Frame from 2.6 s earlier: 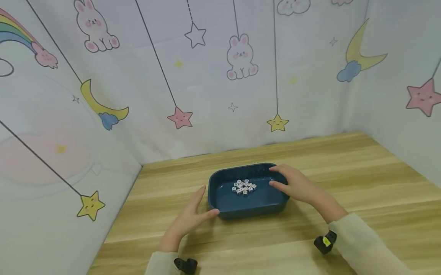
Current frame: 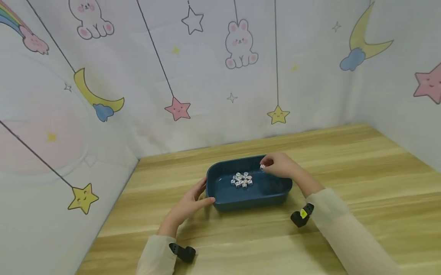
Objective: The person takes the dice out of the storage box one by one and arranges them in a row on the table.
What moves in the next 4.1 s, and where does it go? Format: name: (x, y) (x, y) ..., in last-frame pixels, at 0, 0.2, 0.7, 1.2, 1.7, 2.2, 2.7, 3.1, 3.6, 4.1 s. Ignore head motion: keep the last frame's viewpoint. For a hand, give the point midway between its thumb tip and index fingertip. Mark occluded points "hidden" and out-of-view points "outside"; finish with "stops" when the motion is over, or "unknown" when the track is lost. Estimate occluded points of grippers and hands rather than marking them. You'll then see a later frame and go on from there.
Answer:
small white die: (263, 167) (277, 162) (302, 169) (307, 175) (305, 177) stops
right hand: (258, 166) (272, 163) (295, 169) (301, 176) (298, 177) (298, 177) (297, 171) (280, 158) (256, 158) (245, 172)

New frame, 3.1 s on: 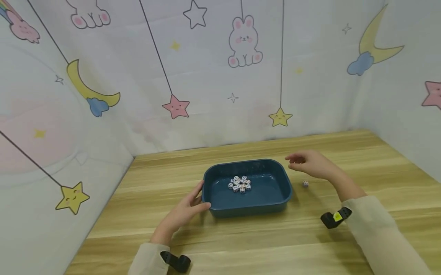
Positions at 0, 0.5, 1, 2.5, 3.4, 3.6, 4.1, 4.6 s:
small white die: (248, 186) (248, 186) (248, 186) (249, 187) (251, 183) (258, 175) (288, 165) (309, 173)
right hand: (282, 163) (257, 162) (245, 176) (245, 188) (248, 181) (254, 175) (282, 168) (303, 173)

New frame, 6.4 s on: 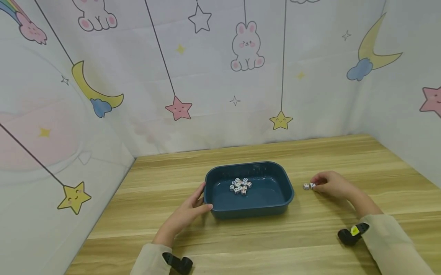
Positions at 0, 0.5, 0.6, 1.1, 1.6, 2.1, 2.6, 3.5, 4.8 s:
right hand: (306, 186) (306, 186) (306, 185) (297, 168) (274, 167) (253, 176) (241, 186) (240, 193) (243, 195)

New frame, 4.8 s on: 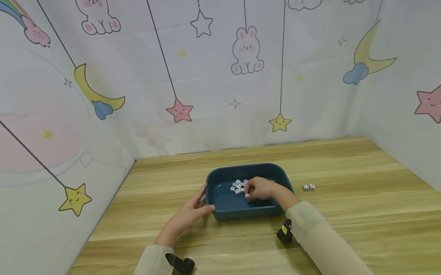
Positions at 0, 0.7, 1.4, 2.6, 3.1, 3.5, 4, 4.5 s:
small white die: (247, 196) (264, 182) (307, 175) (318, 186) stops
right hand: (243, 196) (260, 183) (300, 177) (311, 187) (311, 187) (309, 187) (310, 184) (297, 164)

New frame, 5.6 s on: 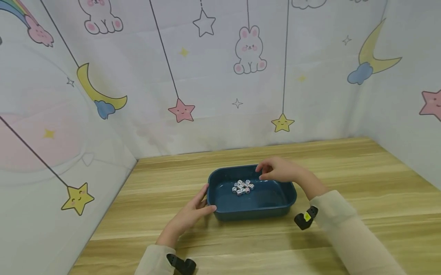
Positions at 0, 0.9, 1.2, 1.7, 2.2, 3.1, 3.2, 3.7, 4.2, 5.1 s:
small white die: (247, 189) (247, 189) (247, 189) (248, 190) (249, 193) (257, 186) (261, 183) (287, 174) (313, 173) (325, 181)
right hand: (254, 174) (244, 187) (243, 189) (245, 191) (245, 194) (254, 187) (257, 184) (283, 175) (306, 175) (319, 183)

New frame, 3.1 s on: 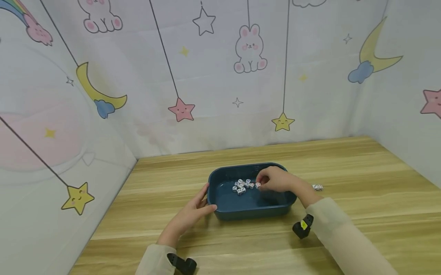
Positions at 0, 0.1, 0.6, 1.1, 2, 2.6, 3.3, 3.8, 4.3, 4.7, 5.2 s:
small white die: (258, 185) (262, 182) (288, 173) (313, 173) (326, 181) (325, 185) stops
right hand: (254, 186) (257, 183) (283, 174) (306, 174) (319, 183) (319, 187) (319, 188) (319, 183) (308, 168) (290, 166) (269, 167)

